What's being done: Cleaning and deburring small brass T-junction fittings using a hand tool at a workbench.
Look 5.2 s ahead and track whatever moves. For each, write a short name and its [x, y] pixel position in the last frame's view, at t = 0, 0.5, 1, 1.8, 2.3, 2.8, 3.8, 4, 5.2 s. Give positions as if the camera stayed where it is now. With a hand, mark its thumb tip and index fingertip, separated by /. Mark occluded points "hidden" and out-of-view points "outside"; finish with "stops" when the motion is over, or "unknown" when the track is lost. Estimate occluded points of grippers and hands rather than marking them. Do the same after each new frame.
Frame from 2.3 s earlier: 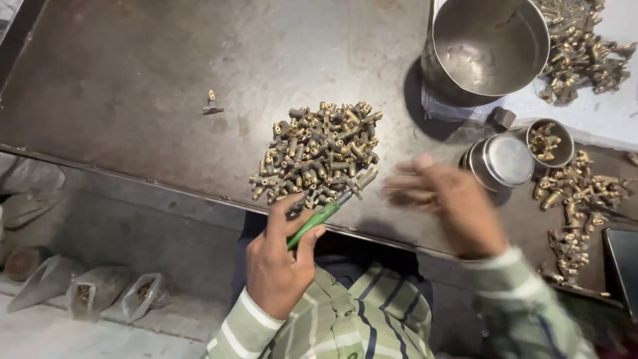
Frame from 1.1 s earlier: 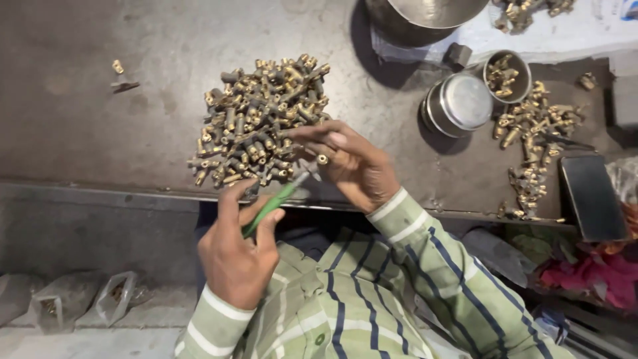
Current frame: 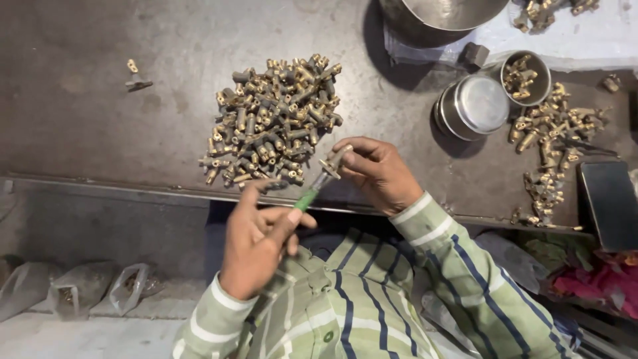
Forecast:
green-handled hand tool: [305, 200] [308, 195] [316, 198] [294, 193] [309, 210] [302, 204] [268, 200] [266, 201] [300, 205]
brass T-junction fitting: [336, 163] [339, 159] [344, 159] [332, 168] [340, 168] [343, 160] [400, 2] stops
brass T-junction fitting: hidden hidden hidden hidden hidden hidden [337, 123] [350, 137] [330, 172]
left hand: [290, 212]/[274, 182] [302, 203]/[291, 171] [306, 208]/[300, 174] [292, 203]/[280, 171] [296, 211]/[291, 181] [308, 206]/[291, 169] [269, 215]/[242, 180] [265, 215]/[238, 183] [289, 217]/[280, 183]
right hand: [345, 157]/[335, 152] [352, 153]/[341, 147] [369, 142]/[356, 132] [351, 151]/[340, 152] [353, 161]/[346, 156] [360, 149]/[349, 140] [330, 133]/[331, 112] [334, 138]/[340, 126] [340, 177]/[331, 165]

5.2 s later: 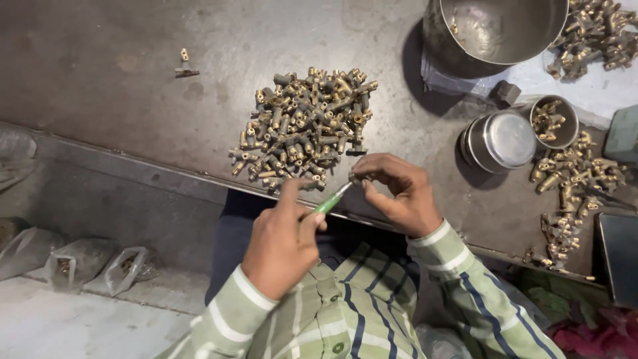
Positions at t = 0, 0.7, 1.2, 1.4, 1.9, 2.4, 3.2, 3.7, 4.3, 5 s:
green-handled hand tool: [327, 204] [308, 224] [344, 209] [390, 225] [416, 252] [424, 255] [376, 207] [328, 189] [332, 193] [319, 204]
brass T-junction fitting: [359, 177] [339, 190] hidden hidden hidden hidden hidden [402, 151] [391, 164] [378, 170]
left hand: [314, 215]/[310, 181] [300, 235]/[286, 204] [334, 217]/[308, 176] [340, 222]/[320, 172] [351, 221]/[359, 165] [341, 214]/[361, 164] [364, 228]/[341, 162] [307, 207]/[297, 179] [301, 204]/[308, 177] [297, 214]/[290, 184]
right hand: [366, 184]/[360, 171] [362, 178]/[353, 158] [365, 194]/[348, 184] [383, 192]/[366, 177] [401, 210]/[377, 188] [409, 206]/[376, 195] [386, 173]/[367, 163] [427, 139]/[408, 134] [400, 166]/[388, 149] [389, 159]/[378, 149]

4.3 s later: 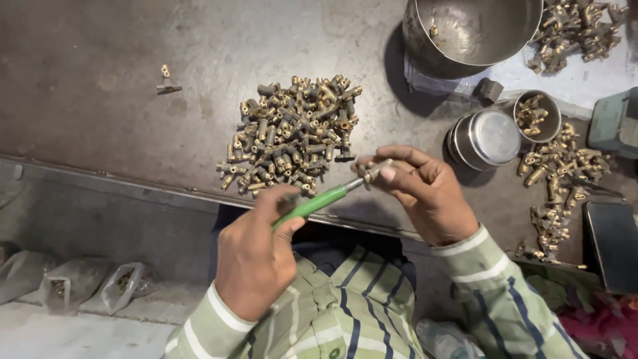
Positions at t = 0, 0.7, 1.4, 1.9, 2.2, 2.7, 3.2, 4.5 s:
green-handled hand tool: [319, 202] [309, 213] [327, 211] [324, 211] [320, 208] [326, 216] [318, 210] [373, 154]
brass T-junction fitting: [377, 171] [365, 177] [370, 173] [387, 155] [369, 168] [373, 177] [372, 172] [438, 123]
brass T-junction fitting: [345, 152] [345, 152] [345, 152] [345, 152] [345, 152] [345, 152] [345, 152] [404, 162]
left hand: [290, 215]/[294, 189] [287, 224]/[279, 195] [312, 220]/[299, 195] [317, 223]/[308, 193] [314, 220]/[306, 190] [304, 225]/[293, 195] [314, 221]/[299, 190] [350, 185]/[349, 140]
right hand: [387, 171]/[374, 155] [374, 166]/[363, 156] [379, 167]/[369, 163] [399, 151]/[386, 149] [378, 159]/[362, 149] [386, 171]/[376, 165] [396, 163]/[385, 153] [415, 154]/[404, 153]

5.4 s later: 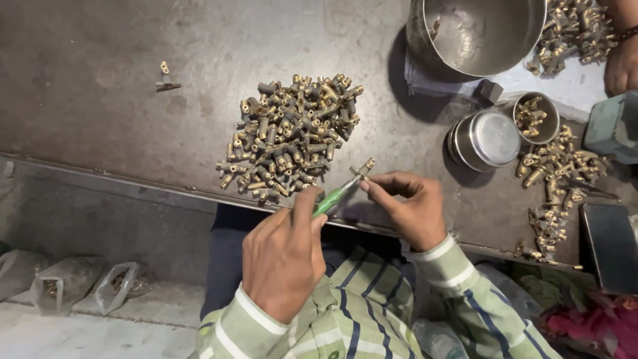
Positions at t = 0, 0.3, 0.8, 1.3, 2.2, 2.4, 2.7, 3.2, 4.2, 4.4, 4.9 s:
green-handled hand tool: [329, 201] [320, 200] [263, 255] [316, 232] [410, 277] [414, 276] [410, 276] [401, 261] [333, 216] [317, 218] [328, 216]
brass T-junction fitting: [363, 171] [352, 177] [293, 221] [399, 181] [411, 241] [414, 239] [409, 238] [400, 218] [381, 181] [367, 184] [376, 186]
left hand: [320, 218]/[314, 191] [307, 225]/[316, 191] [263, 265]/[250, 245] [304, 238]/[291, 201] [332, 242]/[344, 186] [332, 242]/[349, 189] [337, 244]/[348, 190] [340, 252]/[345, 197] [317, 225]/[314, 199] [301, 231]/[292, 202] [303, 233]/[303, 212]
right hand: [367, 187]/[367, 182] [354, 192]/[357, 183] [355, 190]/[342, 189] [389, 165]/[372, 157] [378, 239]/[364, 212] [380, 239]/[365, 211] [378, 237]/[364, 209] [377, 220]/[361, 201] [393, 171]/[388, 160] [393, 174]/[381, 161] [389, 183]/[380, 175]

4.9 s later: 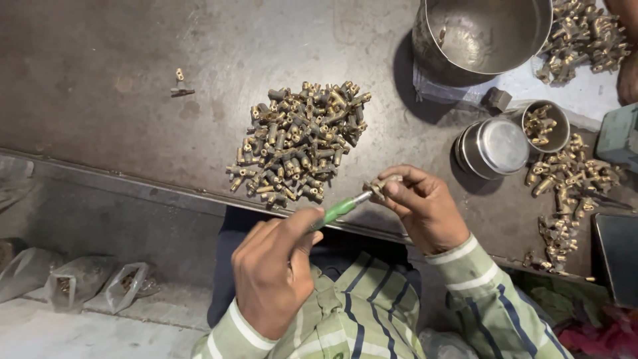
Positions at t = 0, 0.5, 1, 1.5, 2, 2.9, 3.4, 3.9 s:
green-handled hand tool: [334, 212] [344, 221] [340, 220] [334, 207] [344, 237] [334, 213] [323, 211] [311, 208]
brass T-junction fitting: [383, 185] [388, 177] [422, 155] [379, 183] [437, 153] [425, 150] [443, 105] [463, 56]
left hand: [309, 229]/[309, 207] [324, 225]/[318, 197] [330, 231]/[325, 202] [314, 230]/[319, 204] [329, 232]/[341, 208] [323, 227]/[314, 185] [316, 223]/[302, 189] [304, 220]/[290, 190]
right hand: [396, 184]/[387, 176] [400, 177]/[390, 169] [433, 156]/[419, 154] [398, 179]/[382, 174] [452, 156]/[434, 149] [433, 151]/[428, 140] [394, 87]/[394, 77] [380, 126]/[383, 118]

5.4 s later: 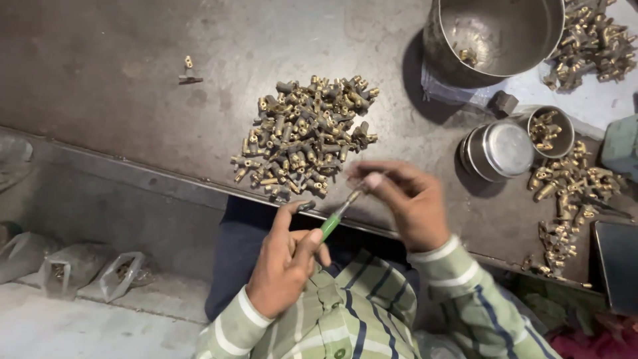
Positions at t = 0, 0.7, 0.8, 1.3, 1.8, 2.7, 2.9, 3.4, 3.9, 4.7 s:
green-handled hand tool: [327, 227] [414, 252] [422, 259] [434, 270] [423, 257] [343, 212] [339, 205] [321, 213] [347, 219] [334, 215]
brass T-junction fitting: [363, 185] [426, 226] [436, 233] hidden hidden [405, 182] [389, 178] [383, 180] [391, 177] [394, 185]
left hand: [315, 234]/[306, 203] [351, 239]/[338, 178] [349, 238]/[343, 175] [357, 238]/[374, 182] [376, 246]/[366, 176] [320, 215]/[316, 185] [319, 217]/[315, 187] [305, 213]/[295, 184] [335, 221]/[329, 197] [330, 222]/[320, 189]
right hand: [371, 181]/[360, 167] [402, 215]/[384, 191] [404, 223]/[387, 194] [414, 226]/[388, 205] [411, 207]/[384, 192] [415, 179]/[395, 151] [411, 174]/[393, 167] [391, 181]/[383, 174] [401, 171]/[389, 168] [411, 170]/[389, 157]

